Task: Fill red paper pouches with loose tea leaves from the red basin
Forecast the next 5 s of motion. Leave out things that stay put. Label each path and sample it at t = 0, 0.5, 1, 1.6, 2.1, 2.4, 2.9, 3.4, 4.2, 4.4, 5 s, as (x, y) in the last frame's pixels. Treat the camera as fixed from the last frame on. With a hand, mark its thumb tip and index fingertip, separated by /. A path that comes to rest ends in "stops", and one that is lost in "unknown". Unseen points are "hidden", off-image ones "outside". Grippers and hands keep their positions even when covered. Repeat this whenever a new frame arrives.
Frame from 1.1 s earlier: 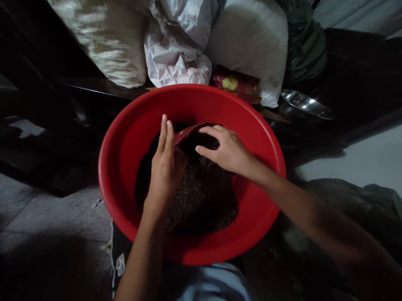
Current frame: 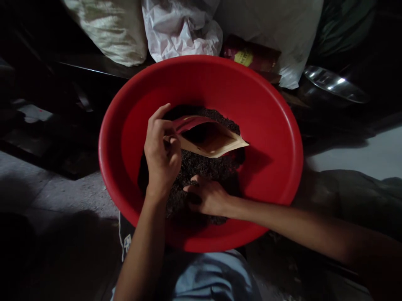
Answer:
red paper pouch with gold label: (206, 136) (197, 133) (206, 137) (204, 137) (202, 130) (199, 126) (206, 135) (203, 134) (195, 131) (191, 132) (201, 137)
left hand: (177, 135)/(185, 126) (191, 144)/(198, 114) (191, 143)/(200, 111) (183, 140)/(196, 107) (186, 141)/(198, 108) (188, 141)/(203, 111) (189, 140)/(199, 108) (192, 141)/(195, 106) (187, 143)/(199, 111) (185, 142)/(195, 110) (185, 140)/(198, 110)
right hand: (187, 205)/(183, 188) (202, 161)/(195, 147) (230, 172)/(218, 164) (194, 213)/(194, 188) (203, 177)/(196, 162) (202, 135)/(197, 119) (178, 189)/(178, 169) (172, 217)/(161, 191) (192, 143)/(186, 132) (200, 139)/(191, 137) unknown

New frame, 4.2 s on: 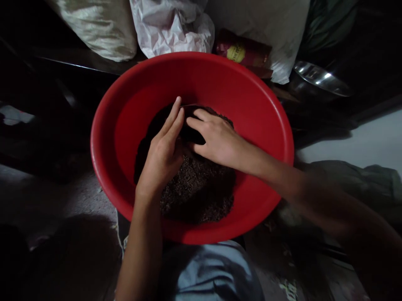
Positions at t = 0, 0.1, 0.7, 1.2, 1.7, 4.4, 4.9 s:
red paper pouch with gold label: (192, 127) (189, 128) (203, 132) (200, 135) (197, 136) (197, 137) (200, 139)
left hand: (184, 140)/(196, 106) (182, 139)/(191, 105) (182, 136)/(195, 105) (186, 136)/(191, 104) (184, 137)/(186, 103) stops
right hand: (189, 139)/(182, 129) (197, 135)/(188, 133) unknown

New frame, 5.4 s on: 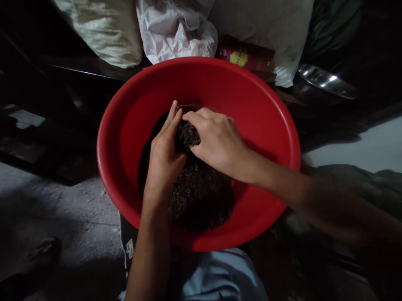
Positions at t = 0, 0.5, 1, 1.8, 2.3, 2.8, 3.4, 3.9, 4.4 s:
red paper pouch with gold label: (188, 130) (199, 133) (198, 96) (201, 114) (188, 162) (193, 155) stops
left hand: (188, 142)/(191, 107) (180, 148)/(190, 113) (178, 89)/(181, 71) (190, 116)/(190, 99) (176, 192)/(181, 180) (158, 202)/(157, 197) (173, 215)/(165, 202) (191, 205)/(189, 190) (189, 193)/(184, 176)
right hand: (193, 138)/(183, 122) (191, 137)/(191, 123) (216, 176)/(208, 178) (225, 179)/(220, 178) (223, 190)/(220, 192) (210, 226)/(209, 196) (201, 226)/(205, 207) (212, 202)/(213, 199) (235, 176)/(226, 178)

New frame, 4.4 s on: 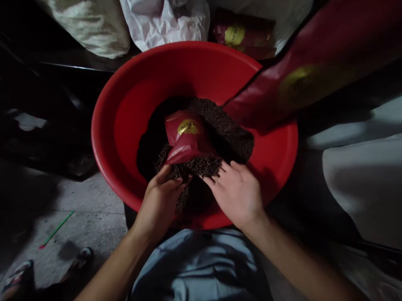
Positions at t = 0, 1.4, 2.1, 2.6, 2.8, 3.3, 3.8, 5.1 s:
left hand: (182, 178)/(178, 163) (182, 240)/(191, 229) (177, 232)/(188, 235) (176, 235)/(181, 241) (171, 236)/(174, 228) (146, 233)/(148, 205) (168, 258)/(182, 266) (187, 248)/(196, 239)
right hand: (228, 160)/(218, 162) (211, 247)/(203, 238) (200, 254)/(192, 251) (206, 246)/(205, 247) (214, 241)/(214, 242) (237, 215)/(227, 209) (215, 281)/(201, 270) (208, 226)/(201, 225)

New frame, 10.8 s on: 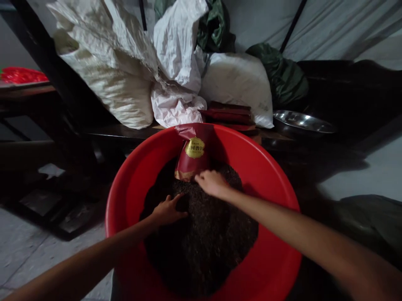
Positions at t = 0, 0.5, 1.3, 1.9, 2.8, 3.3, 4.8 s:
red paper pouch with gold label: (194, 150) (192, 151) (193, 156) (193, 149) (192, 142) (197, 147) (194, 155)
left hand: (188, 214)/(182, 193) (186, 213)/(182, 192) (173, 190)/(170, 188) (182, 138)/(182, 139) (176, 153)/(177, 152) (178, 155)/(180, 156) (164, 185)/(164, 186)
right hand: (195, 174)/(198, 178) (193, 129)/(195, 124) (197, 159)/(199, 152) (203, 130)/(198, 134) (209, 150)/(206, 149) (216, 156)/(212, 154) (216, 195)/(221, 189)

